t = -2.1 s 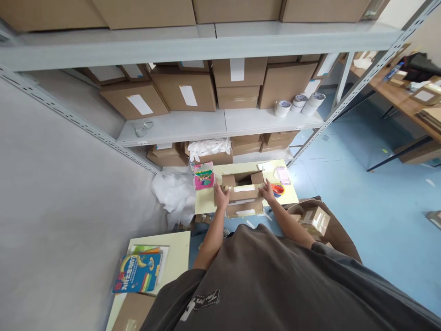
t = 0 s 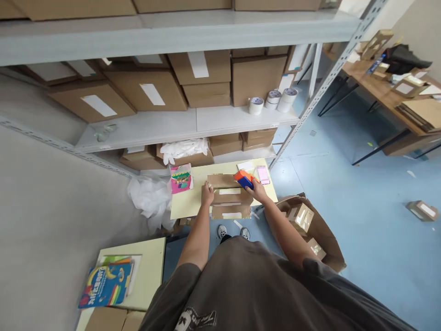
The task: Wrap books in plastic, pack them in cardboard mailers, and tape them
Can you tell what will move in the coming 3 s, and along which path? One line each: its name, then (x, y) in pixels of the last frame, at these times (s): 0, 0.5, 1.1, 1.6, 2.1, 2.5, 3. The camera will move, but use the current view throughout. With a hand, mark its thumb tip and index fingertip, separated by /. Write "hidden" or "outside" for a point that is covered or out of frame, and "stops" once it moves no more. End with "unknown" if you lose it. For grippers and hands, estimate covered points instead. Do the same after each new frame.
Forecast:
orange and blue tape dispenser: (244, 180) (229, 191) (229, 192) (230, 188) (238, 186) stops
left hand: (212, 186)/(207, 180) (213, 187)/(206, 182) (214, 179)/(220, 185) (208, 180)/(208, 180) (192, 186)/(194, 186) (196, 189)/(198, 189) (208, 191)/(206, 193)
right hand: (245, 187)/(248, 183) (228, 196)/(232, 193) (230, 198)/(235, 196) (230, 192)/(235, 190) (237, 189)/(245, 189) (236, 190)/(242, 189) (233, 189)/(241, 188)

